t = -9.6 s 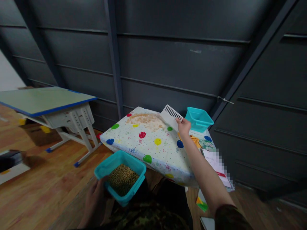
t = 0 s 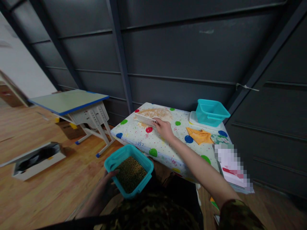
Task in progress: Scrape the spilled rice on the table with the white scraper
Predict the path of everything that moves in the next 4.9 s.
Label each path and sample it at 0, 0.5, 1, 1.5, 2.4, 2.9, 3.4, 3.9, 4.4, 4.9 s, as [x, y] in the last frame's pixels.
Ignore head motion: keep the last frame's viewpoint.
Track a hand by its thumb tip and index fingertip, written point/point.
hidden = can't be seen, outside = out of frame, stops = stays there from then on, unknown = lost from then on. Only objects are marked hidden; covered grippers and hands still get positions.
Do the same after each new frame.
white slotted scraper: [145, 120] [141, 122] [138, 124] [137, 125] [139, 128] [139, 130] [137, 135] [137, 133] [149, 119] [143, 120]
teal plastic tub with grain: [129, 171] [130, 169] [130, 168] [130, 168] [129, 164] [128, 162] [128, 163] [128, 163] [129, 164] [131, 165]
right hand: [154, 123]/[150, 121] [151, 126]/[145, 124] [148, 128]/[142, 126] [148, 127]/[143, 126] [147, 129]/[144, 128] [145, 133]/[143, 130] [143, 137]/[141, 135] [145, 134]/[143, 131] [156, 121]/[154, 119] [152, 124]/[149, 122]

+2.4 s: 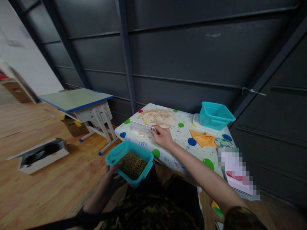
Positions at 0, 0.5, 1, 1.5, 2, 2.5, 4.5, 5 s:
white slotted scraper: [143, 128] [143, 130] [141, 135] [141, 133] [153, 119] [147, 121] [142, 129] [142, 127]
right hand: [151, 130]/[148, 129] [149, 133]/[146, 131] [146, 137]/[144, 135] [149, 134]/[147, 132] [159, 123]/[158, 120] [155, 125]/[152, 123] [151, 130]/[147, 128] [151, 130]/[147, 128]

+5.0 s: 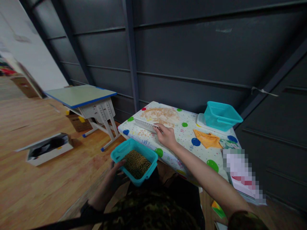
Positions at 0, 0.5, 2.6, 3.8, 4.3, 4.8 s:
white slotted scraper: [145, 125] [145, 127] [143, 133] [160, 120] [159, 121] [158, 122]
right hand: [154, 129]/[151, 126] [153, 129]/[150, 127] [150, 134]/[149, 133] [167, 119]/[168, 121] stops

